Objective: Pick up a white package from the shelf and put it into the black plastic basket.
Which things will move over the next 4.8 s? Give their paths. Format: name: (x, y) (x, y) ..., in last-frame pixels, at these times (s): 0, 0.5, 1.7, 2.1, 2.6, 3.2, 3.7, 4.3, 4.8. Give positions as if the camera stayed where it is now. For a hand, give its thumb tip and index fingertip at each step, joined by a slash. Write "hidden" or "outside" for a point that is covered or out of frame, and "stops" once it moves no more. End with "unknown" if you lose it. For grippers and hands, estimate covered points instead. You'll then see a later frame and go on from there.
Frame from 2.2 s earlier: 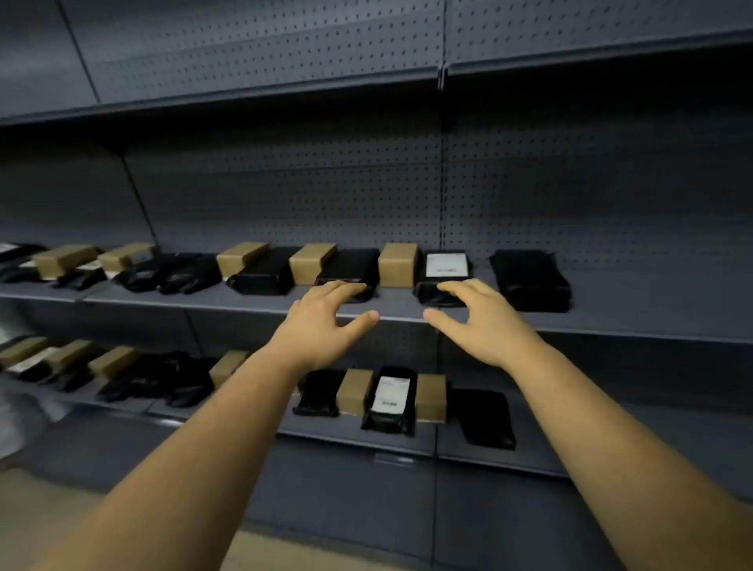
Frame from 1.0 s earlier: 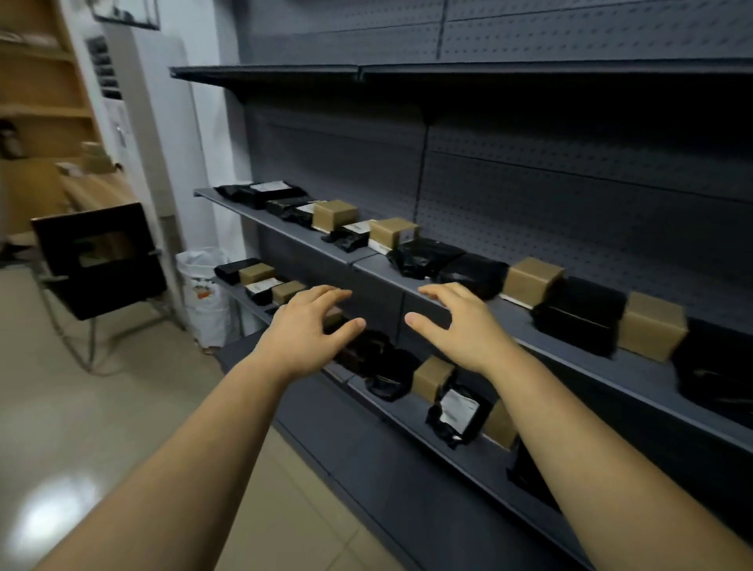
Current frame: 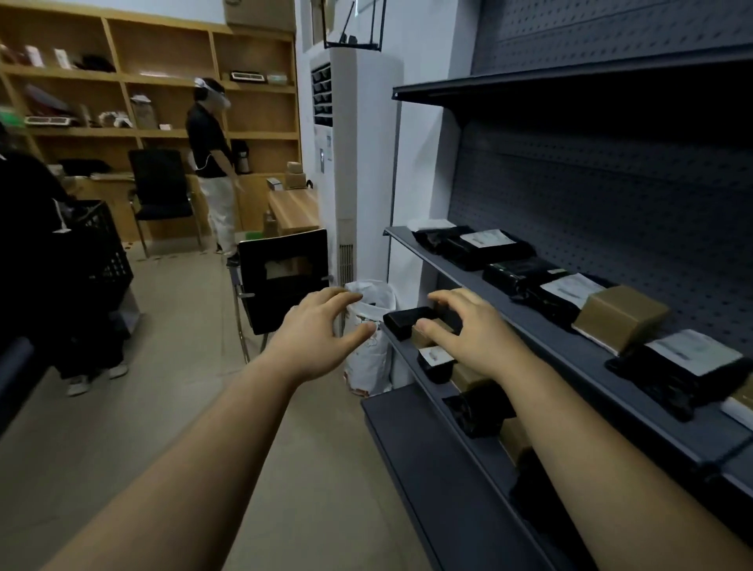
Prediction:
left hand: (375, 319)/(359, 290) (373, 245)/(370, 228) (393, 215)/(406, 211) (403, 214)/(411, 206) (408, 223)/(417, 220) (408, 223)/(416, 218) (410, 212)/(416, 205) (415, 217)/(425, 212) (411, 223)/(419, 218)
right hand: (418, 319)/(426, 294) (411, 250)/(421, 238) (410, 221)/(430, 217) (410, 211)/(427, 207) (411, 219)/(425, 214) (414, 228)/(424, 224) (413, 228)/(424, 223) (417, 209)/(426, 204) (416, 215)/(425, 219)

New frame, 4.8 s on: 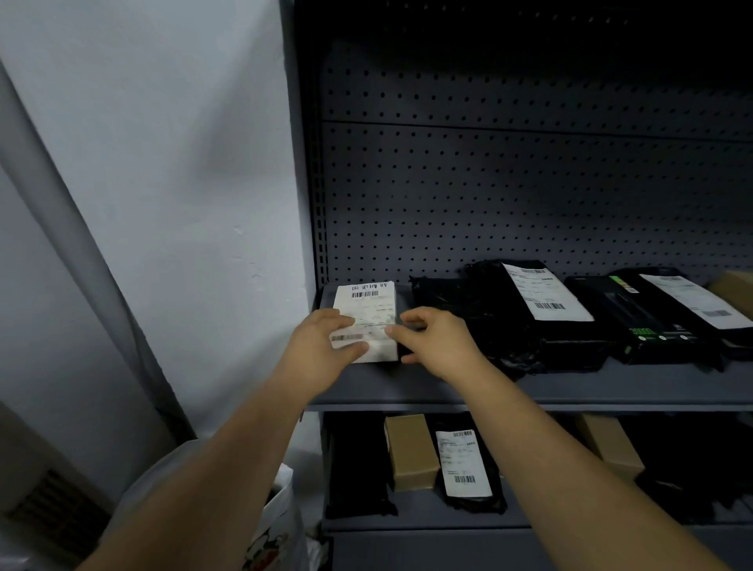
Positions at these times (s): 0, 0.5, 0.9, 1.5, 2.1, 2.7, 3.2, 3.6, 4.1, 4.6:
white box package with label: (366, 320) (365, 322) (361, 322) (362, 292) (374, 289) (383, 323) (393, 288) (391, 267) (392, 243) (389, 230)
left hand: (364, 346)/(352, 319) (351, 339)/(342, 318) (346, 344)/(336, 322) (346, 342)/(335, 292) (358, 312)/(338, 263) (354, 316)/(344, 278) (347, 309)/(332, 304) (347, 294)/(343, 301) (355, 297)/(352, 272) (347, 292)/(345, 262)
right hand: (386, 329)/(396, 319) (384, 340)/(392, 331) (374, 346)/(386, 323) (383, 341)/(388, 300) (412, 331)/(415, 292) (437, 294)/(436, 263) (435, 273)/(457, 242) (417, 288)/(437, 235) (423, 288)/(425, 241) (416, 299)/(417, 262)

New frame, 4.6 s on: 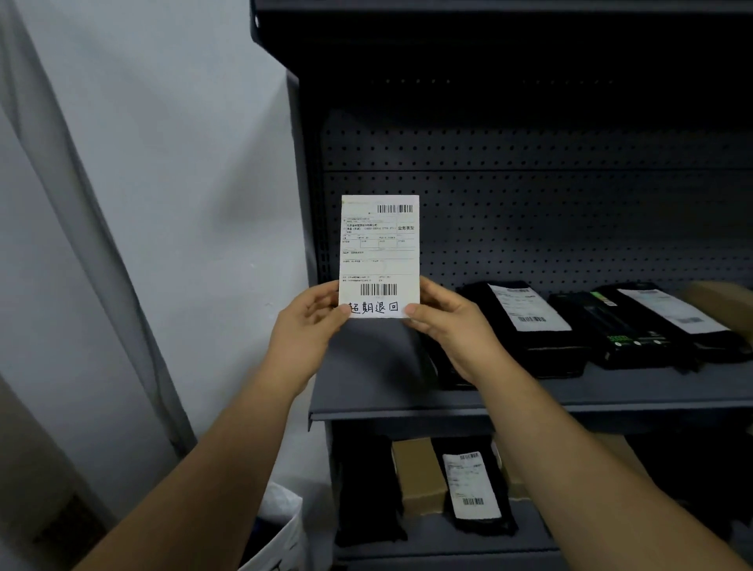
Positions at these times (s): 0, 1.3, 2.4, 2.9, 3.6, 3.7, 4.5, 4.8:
white box package with label: (380, 255) outside hidden hidden hidden hidden hidden hidden
left hand: (346, 307)/(343, 283) (712, 411)/(693, 364) outside unknown
right hand: (405, 312)/(405, 282) outside unknown

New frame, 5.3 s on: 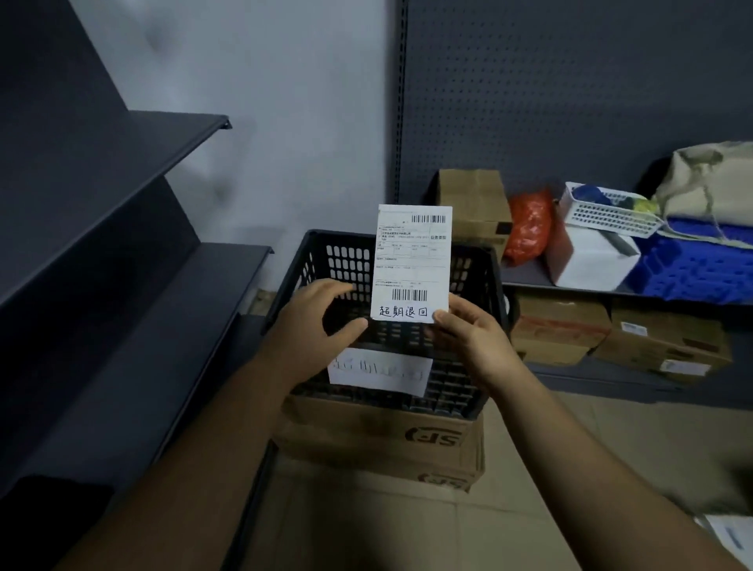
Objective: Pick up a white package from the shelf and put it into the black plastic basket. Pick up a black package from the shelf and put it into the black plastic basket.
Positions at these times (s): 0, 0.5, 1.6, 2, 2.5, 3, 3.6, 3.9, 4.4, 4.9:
white box package with label: (412, 264) (365, 264) (339, 316) (340, 319) (337, 318) (336, 320) (331, 313) (333, 316) (333, 316) hidden
left hand: (363, 317)/(351, 283) (331, 284)/(324, 263) (301, 265)/(297, 255) (294, 260)/(290, 249) (295, 266)/(291, 256) (293, 271)/(289, 260) (294, 270)/(292, 257) (303, 258)/(302, 243) (287, 203)/(276, 182) outside
right hand: (434, 313)/(426, 294) (380, 293)/(378, 285) (348, 334)/(349, 336) (340, 334)/(352, 334) (337, 334)/(352, 327) (337, 336)/(350, 329) (337, 319)/(352, 310) (338, 281)/(350, 267) (327, 194)/(331, 166) outside

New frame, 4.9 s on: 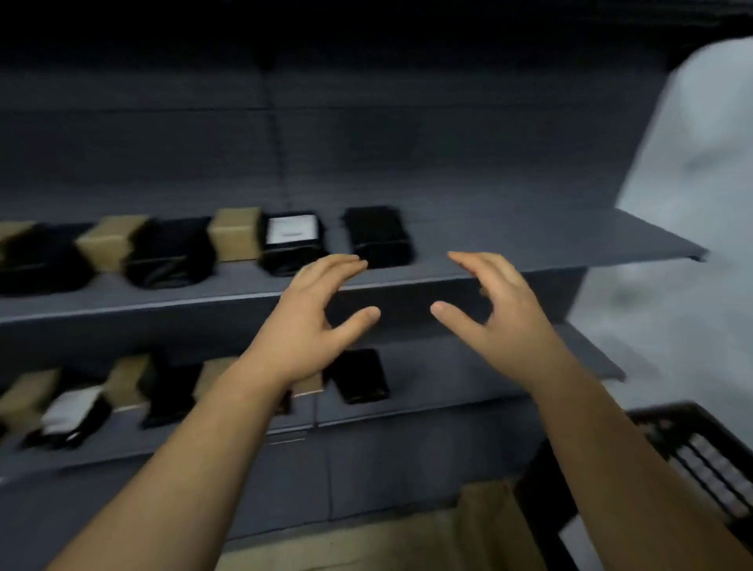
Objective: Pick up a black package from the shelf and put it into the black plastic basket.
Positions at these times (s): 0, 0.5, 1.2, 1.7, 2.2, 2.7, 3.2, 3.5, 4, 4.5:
left hand: (377, 308)/(370, 263) outside unknown
right hand: (436, 303)/(446, 252) outside unknown

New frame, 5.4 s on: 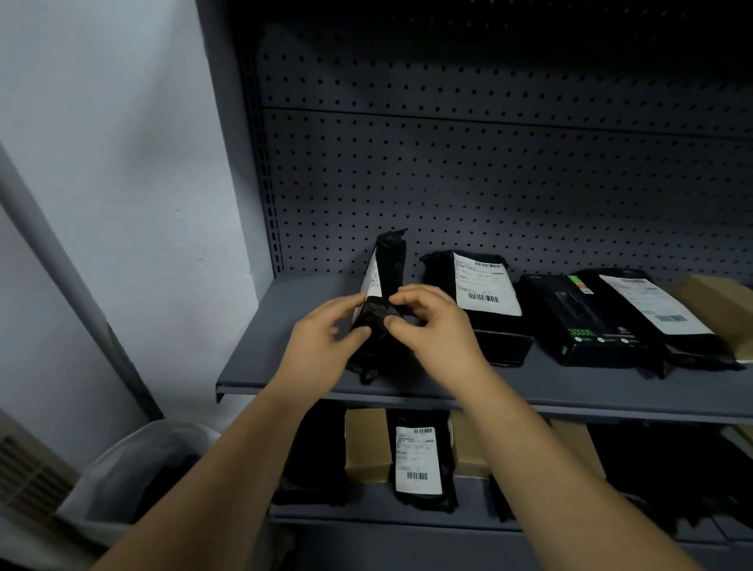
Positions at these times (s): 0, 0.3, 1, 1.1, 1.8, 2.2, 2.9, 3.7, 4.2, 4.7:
black plastic-wrapped package with label: (380, 304) (395, 311) (375, 316) (372, 316) (347, 318) (342, 313) (350, 317) (381, 240) (438, 235) (461, 231)
left hand: (368, 330)/(371, 291) (377, 332)/(374, 311) (362, 337)/(351, 317) (360, 340)/(351, 317) (339, 330)/(333, 310) (322, 330)/(307, 308) (333, 347)/(333, 326) (344, 320)/(336, 269) (368, 326)/(348, 278) (357, 336)/(345, 276)
right hand: (386, 319)/(388, 303) (411, 315)/(416, 307) (390, 333)/(404, 308) (386, 336)/(397, 310) (367, 338)/(378, 318) (394, 327)/(395, 314) (371, 338)/(380, 328) (394, 323)/(414, 273) (462, 325)/(478, 278) (476, 341)/(499, 285)

